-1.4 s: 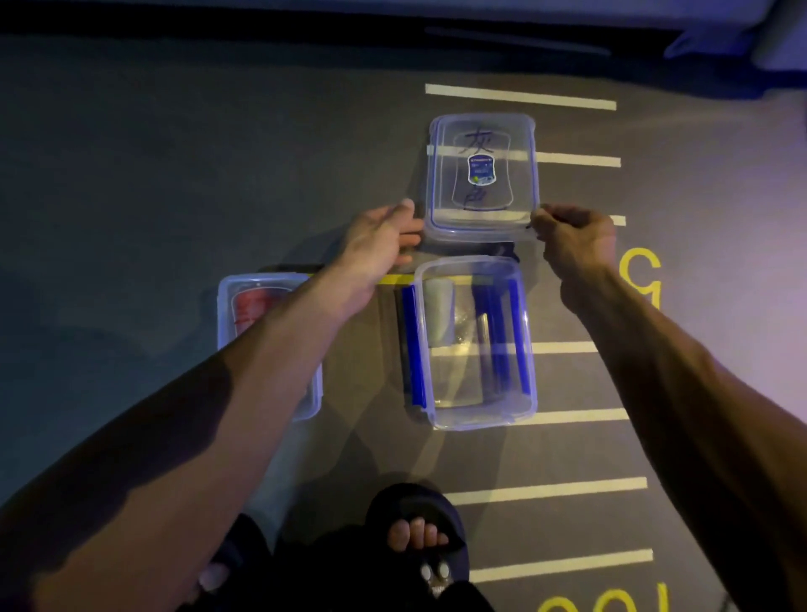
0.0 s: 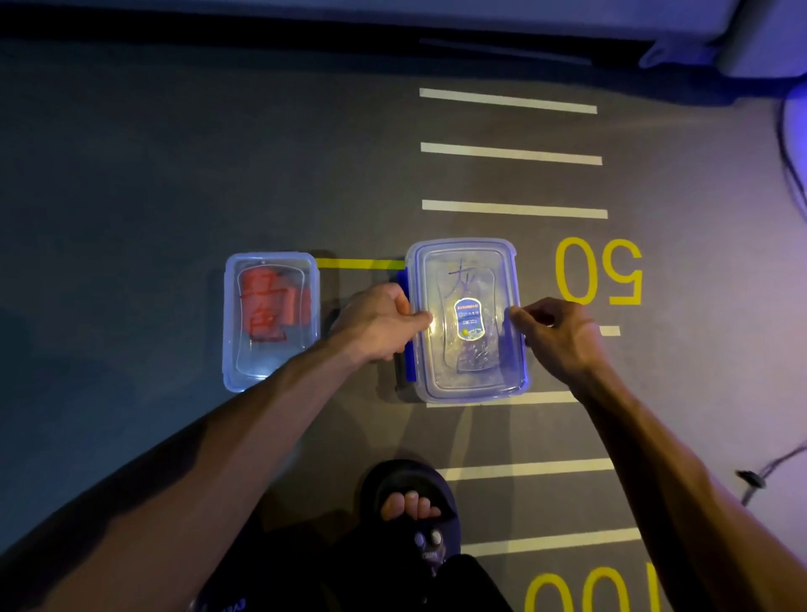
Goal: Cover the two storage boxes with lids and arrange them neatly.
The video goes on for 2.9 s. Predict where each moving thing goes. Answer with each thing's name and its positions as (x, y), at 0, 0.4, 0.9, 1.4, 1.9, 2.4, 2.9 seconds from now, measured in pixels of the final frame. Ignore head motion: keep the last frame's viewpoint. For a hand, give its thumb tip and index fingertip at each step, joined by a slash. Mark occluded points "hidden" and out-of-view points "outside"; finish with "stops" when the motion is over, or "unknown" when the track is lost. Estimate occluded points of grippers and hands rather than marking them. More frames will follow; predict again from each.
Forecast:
clear lid with blue label: (465, 319) (467, 321) (468, 320) (466, 320) (391, 323) (410, 216) (419, 181)
large clear box with blue latches: (464, 326) (465, 326) (467, 325) (466, 324) (393, 326) (411, 223) (420, 189)
small lidded box with red items: (271, 321) (271, 321) (271, 321) (271, 321) (287, 319) (310, 222) (324, 191)
left hand: (432, 311)/(409, 317) (434, 316)/(407, 307) (430, 311)/(414, 327) (268, 276)/(269, 260) (251, 374)/(254, 326) (298, 291)/(283, 236) (304, 254)/(291, 205)
right hand: (511, 306)/(514, 318) (504, 310)/(505, 312) (509, 309)/(516, 314) (512, 317)/(518, 312) (413, 374)/(438, 317) (420, 302)/(442, 231) (421, 261)/(455, 196)

